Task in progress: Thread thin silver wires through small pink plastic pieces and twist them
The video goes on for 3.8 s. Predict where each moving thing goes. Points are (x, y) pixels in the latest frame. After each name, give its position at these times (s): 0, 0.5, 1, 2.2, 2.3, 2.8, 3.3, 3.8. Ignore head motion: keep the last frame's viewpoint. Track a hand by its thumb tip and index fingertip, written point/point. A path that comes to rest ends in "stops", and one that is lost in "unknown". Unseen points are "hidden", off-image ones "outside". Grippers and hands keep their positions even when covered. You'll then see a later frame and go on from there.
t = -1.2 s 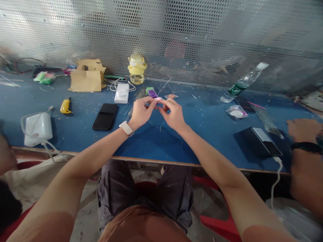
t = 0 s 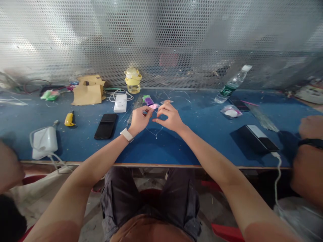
left hand: (152, 109)/(153, 113) (149, 106)/(150, 110) (151, 107)/(152, 111) (154, 102)/(154, 109) (154, 103)/(153, 110) (155, 103)/(153, 111) (158, 106)/(154, 114) (157, 108)/(155, 113)
right hand: (151, 120)/(157, 119) (148, 131)/(148, 109) (154, 111)/(156, 107) (156, 110)/(155, 112) (156, 111)/(152, 112) (155, 109)/(154, 108) (151, 114)/(156, 116) (151, 118)/(155, 117)

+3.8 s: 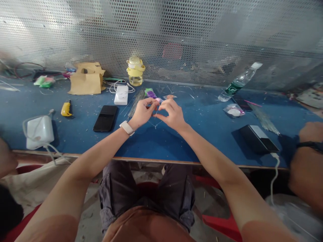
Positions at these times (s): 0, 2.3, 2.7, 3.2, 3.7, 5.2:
left hand: (161, 102)/(159, 107) (159, 100)/(159, 106) (163, 101)/(158, 107) (162, 98)/(159, 105) (159, 96)/(157, 104) (159, 101)/(157, 106)

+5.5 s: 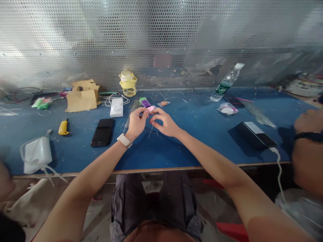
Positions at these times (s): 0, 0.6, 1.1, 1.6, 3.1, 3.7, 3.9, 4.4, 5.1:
left hand: (149, 110)/(150, 114) (149, 110)/(151, 113) (149, 108)/(149, 112) (154, 109)/(151, 116) (155, 111)/(151, 116) (155, 112)/(151, 117) (156, 114)/(151, 118) (155, 111)/(150, 115) (155, 115)/(153, 117)
right hand: (151, 124)/(150, 124) (146, 131)/(156, 126) (150, 125)/(147, 122) (153, 114)/(153, 111) (154, 115)/(154, 116) (153, 116)/(154, 117) (152, 114)/(157, 119) (154, 114)/(153, 114) (156, 120)/(156, 121)

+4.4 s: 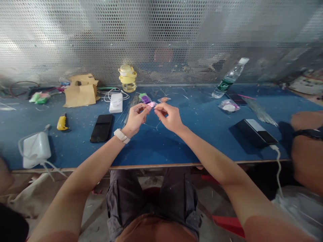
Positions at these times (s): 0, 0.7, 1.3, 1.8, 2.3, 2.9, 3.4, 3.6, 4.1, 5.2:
right hand: (154, 109)/(153, 109) (156, 115)/(155, 116) (152, 113)/(159, 116) (155, 111)/(157, 111) (154, 114)/(154, 113) (152, 108)/(156, 114) (153, 110)/(154, 111) (155, 110)/(152, 108) (152, 112)/(153, 115) (157, 105)/(155, 111)

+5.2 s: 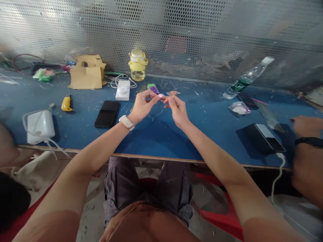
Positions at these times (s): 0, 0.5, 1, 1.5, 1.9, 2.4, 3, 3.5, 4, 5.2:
thin silver wire with tiny pink pieces: (161, 98) (164, 100) (160, 98) (163, 102) (164, 104) (162, 100) (161, 94) (161, 97) (161, 98) (161, 101)
left hand: (163, 96)/(157, 100) (167, 99)/(160, 103) (160, 92)/(155, 99) (165, 99)/(160, 103) (166, 102)/(162, 104) (162, 97)/(157, 102) (155, 90)/(149, 97) (160, 93)/(153, 103) (161, 94)/(155, 102) (165, 97)/(159, 103)
right hand: (169, 96)/(164, 103) (165, 96)/(164, 101) (160, 104)/(165, 101) (163, 105)/(162, 106) (155, 110)/(165, 109) (164, 99)/(166, 102) (167, 96)/(173, 105) (166, 104)/(162, 99) (165, 105)/(162, 102) (155, 107)/(162, 107)

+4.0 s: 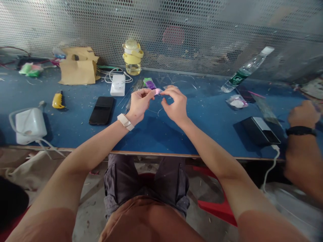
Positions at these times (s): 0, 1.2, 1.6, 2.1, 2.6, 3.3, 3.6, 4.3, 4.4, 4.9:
left hand: (158, 88)/(151, 97) (162, 91)/(155, 98) (161, 92)/(156, 97) (159, 91)/(153, 95) (157, 91)/(151, 94) (157, 94)/(153, 96) (159, 94)/(154, 97) (162, 96)/(155, 95) stops
right hand: (162, 100)/(158, 97) (152, 102)/(159, 102) (156, 107)/(154, 105) (158, 99)/(160, 98) (157, 102)/(159, 94) (154, 105)/(157, 101) (152, 107)/(159, 107) (155, 103)/(159, 105) (155, 104)/(158, 104) (157, 104)/(156, 107)

